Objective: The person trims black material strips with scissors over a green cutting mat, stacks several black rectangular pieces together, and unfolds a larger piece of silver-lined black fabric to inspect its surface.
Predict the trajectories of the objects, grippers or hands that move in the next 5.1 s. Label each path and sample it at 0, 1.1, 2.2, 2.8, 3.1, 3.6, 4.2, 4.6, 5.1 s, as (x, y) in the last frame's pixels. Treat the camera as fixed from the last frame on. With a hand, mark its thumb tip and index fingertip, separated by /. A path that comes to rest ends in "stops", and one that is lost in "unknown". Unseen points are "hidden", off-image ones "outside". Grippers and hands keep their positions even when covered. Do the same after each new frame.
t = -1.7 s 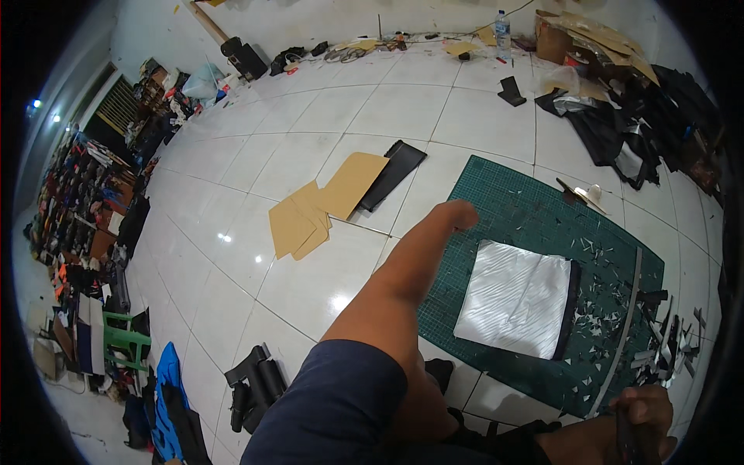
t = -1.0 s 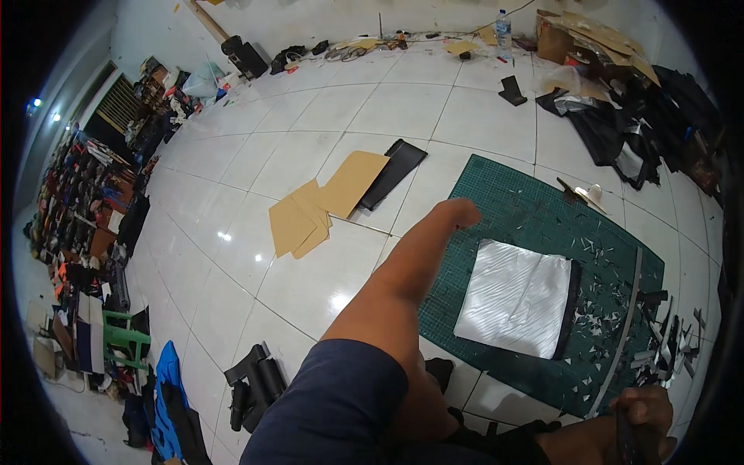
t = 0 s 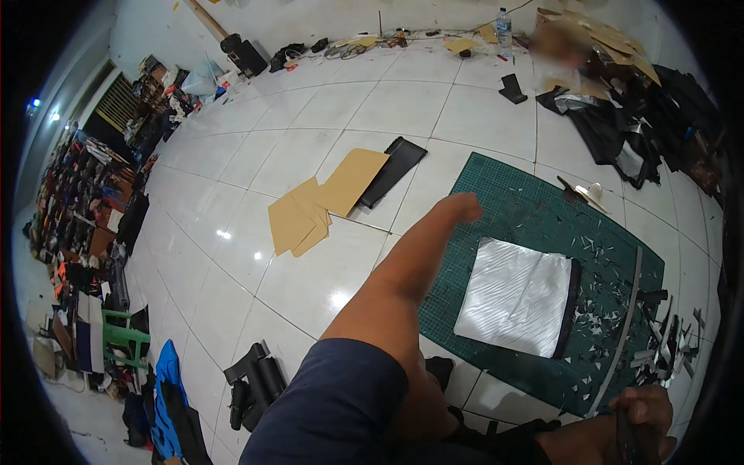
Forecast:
right hand: (634, 428)/(632, 410) (652, 436)/(632, 409) (635, 434)/(631, 408) (640, 436)/(632, 408) (638, 425)/(631, 411) (643, 431)/(634, 409) (645, 440)/(629, 415) (632, 435)/(633, 409) (616, 447)/(630, 414)

